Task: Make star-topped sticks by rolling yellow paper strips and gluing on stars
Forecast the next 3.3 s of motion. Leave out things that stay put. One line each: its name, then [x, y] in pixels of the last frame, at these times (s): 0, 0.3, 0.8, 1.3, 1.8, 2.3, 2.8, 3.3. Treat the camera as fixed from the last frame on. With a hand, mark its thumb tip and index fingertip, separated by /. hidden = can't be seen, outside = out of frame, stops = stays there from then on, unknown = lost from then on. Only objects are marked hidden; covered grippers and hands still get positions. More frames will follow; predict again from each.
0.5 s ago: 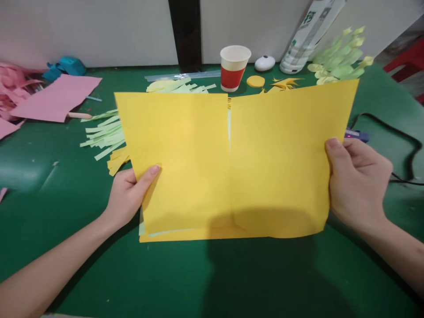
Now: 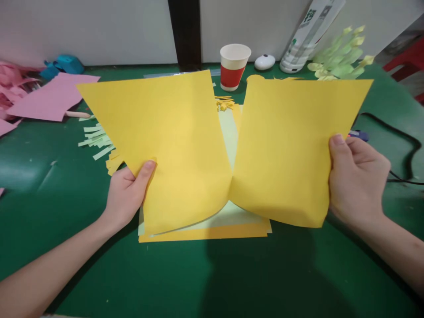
yellow paper half-sheet: [174, 148] [171, 144] [167, 138] [148, 126] [183, 159] [248, 140] hidden hidden
yellow paper half-sheet: [290, 148] [297, 144] [310, 135] [306, 144] [276, 170] hidden hidden hidden
left hand: [153, 166]/[152, 182] [152, 164]/[152, 180] [150, 163]/[149, 177] [132, 154]/[135, 172] [160, 162]/[162, 173] [195, 114]/[206, 146] unknown
right hand: [335, 137]/[319, 152] [345, 134]/[328, 149] [358, 128]/[342, 144] [356, 124]/[341, 135] [298, 142]/[296, 126] unknown

